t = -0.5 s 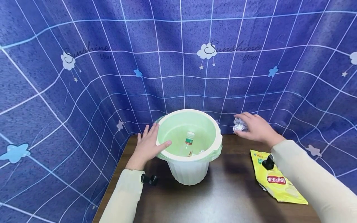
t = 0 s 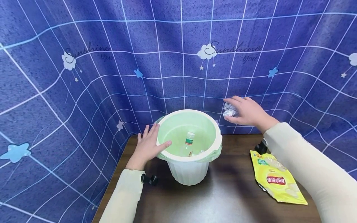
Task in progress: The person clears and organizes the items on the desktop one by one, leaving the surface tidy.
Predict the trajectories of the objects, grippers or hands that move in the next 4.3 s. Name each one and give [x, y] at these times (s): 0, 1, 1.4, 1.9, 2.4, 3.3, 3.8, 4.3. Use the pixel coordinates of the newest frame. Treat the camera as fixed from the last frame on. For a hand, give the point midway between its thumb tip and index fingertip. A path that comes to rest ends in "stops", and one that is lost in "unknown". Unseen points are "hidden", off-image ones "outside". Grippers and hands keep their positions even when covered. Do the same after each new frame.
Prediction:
crumpled silver foil wrapper: [229, 111] [200, 136] [198, 147] stops
yellow Lay's chip bag: [276, 177] [276, 177] [276, 177] [276, 177] [276, 177] [275, 175] [274, 176] [272, 168]
right hand: [221, 109] [198, 110] [217, 107] [260, 117] [281, 144] [283, 170] [287, 176] unknown

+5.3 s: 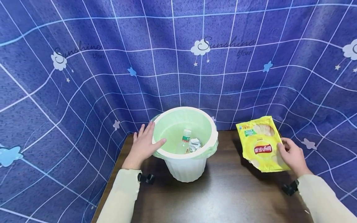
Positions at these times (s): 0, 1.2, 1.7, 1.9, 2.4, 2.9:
yellow Lay's chip bag: [262, 144] [248, 109] [231, 101] [222, 102] [199, 112] [183, 121]
right hand: [275, 142] [267, 102] [250, 93] [240, 94] [214, 102] [199, 110]

